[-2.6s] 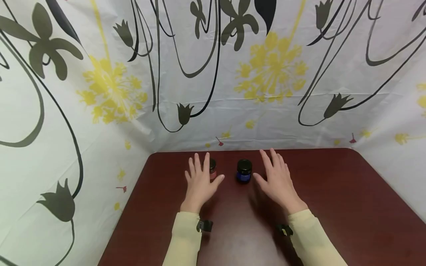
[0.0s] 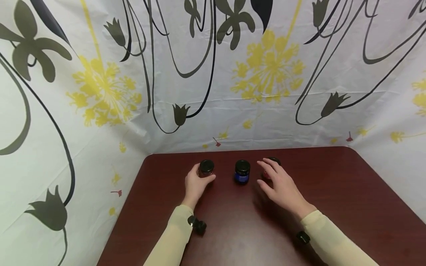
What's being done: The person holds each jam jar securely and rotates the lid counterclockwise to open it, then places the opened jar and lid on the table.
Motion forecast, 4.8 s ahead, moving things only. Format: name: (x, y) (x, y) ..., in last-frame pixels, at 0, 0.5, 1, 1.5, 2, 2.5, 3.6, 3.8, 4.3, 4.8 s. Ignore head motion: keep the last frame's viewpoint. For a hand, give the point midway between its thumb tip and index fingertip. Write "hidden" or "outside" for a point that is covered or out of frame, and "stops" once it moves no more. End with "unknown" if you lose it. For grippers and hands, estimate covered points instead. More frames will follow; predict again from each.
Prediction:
glass jam jar with red label: (206, 170) (208, 169) (210, 168) (217, 168) (221, 169) (227, 172) (235, 177) (237, 177) stops
black jar lid with white underside: (206, 165) (209, 164) (211, 162) (219, 162) (225, 164) (230, 167) (239, 172) (241, 173) (243, 174) (244, 175)
left hand: (213, 169) (215, 169) (216, 167) (223, 167) (228, 169) (234, 172) (241, 178) (243, 179) stops
right hand: (262, 172) (262, 170) (262, 169) (263, 167) (261, 167) (262, 167) (258, 167) (258, 168) (256, 170) (253, 174)

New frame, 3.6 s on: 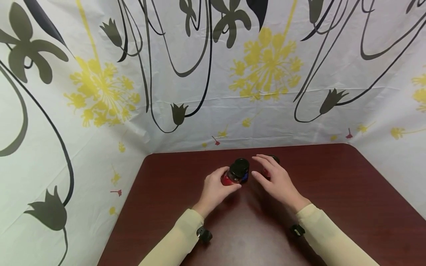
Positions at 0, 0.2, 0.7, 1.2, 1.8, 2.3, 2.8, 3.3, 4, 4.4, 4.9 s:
glass jam jar with red label: (233, 175) (235, 176) (236, 177) (236, 178) (238, 179) (238, 181) (239, 183) stops
black jar lid with white underside: (237, 171) (239, 171) (240, 173) (242, 173) (245, 175) (245, 177) (246, 179) (246, 181) stops
left hand: (240, 177) (242, 177) (243, 178) (244, 179) (247, 180) (247, 182) (249, 184) stops
right hand: (256, 166) (256, 167) (254, 169) (251, 172) (250, 176) (250, 178) (250, 181) stops

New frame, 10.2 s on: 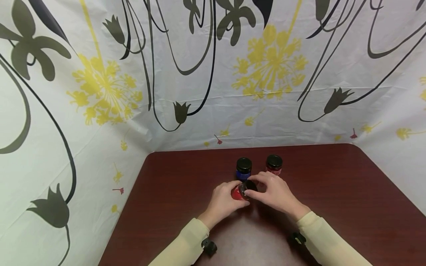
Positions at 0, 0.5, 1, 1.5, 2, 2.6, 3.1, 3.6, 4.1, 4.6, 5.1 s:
glass jam jar with red label: (240, 191) (239, 191) (238, 191) (235, 189) (231, 184) (222, 176) (212, 170) (205, 167) (201, 165) stops
left hand: (249, 192) (248, 192) (247, 192) (244, 190) (239, 185) (230, 177) (219, 171) (212, 168) (209, 166) (209, 167) (205, 166)

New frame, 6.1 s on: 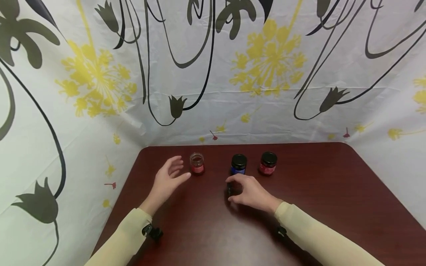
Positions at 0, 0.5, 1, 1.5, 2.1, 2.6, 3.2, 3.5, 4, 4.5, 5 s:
black jar lid with white underside: (230, 190) (221, 185) (215, 182) (211, 178) (208, 178) (207, 177) (206, 178) stops
left hand: (189, 165) (193, 175) (201, 182) (204, 185) (208, 188) (207, 189) (208, 191) (208, 191) (207, 192) stops
right hand: (231, 190) (223, 185) (216, 181) (213, 177) (210, 177) (209, 177) (209, 178) stops

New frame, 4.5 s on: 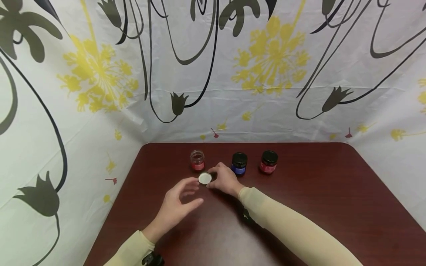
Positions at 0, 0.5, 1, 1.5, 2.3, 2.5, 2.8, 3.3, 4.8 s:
left hand: (204, 190) (204, 189) (206, 187) (207, 186) (211, 180) (213, 178) (216, 176) (222, 172) (233, 163)
right hand: (211, 180) (212, 178) (214, 177) (220, 176) (232, 178) (235, 178) (237, 177) (245, 179) (257, 187)

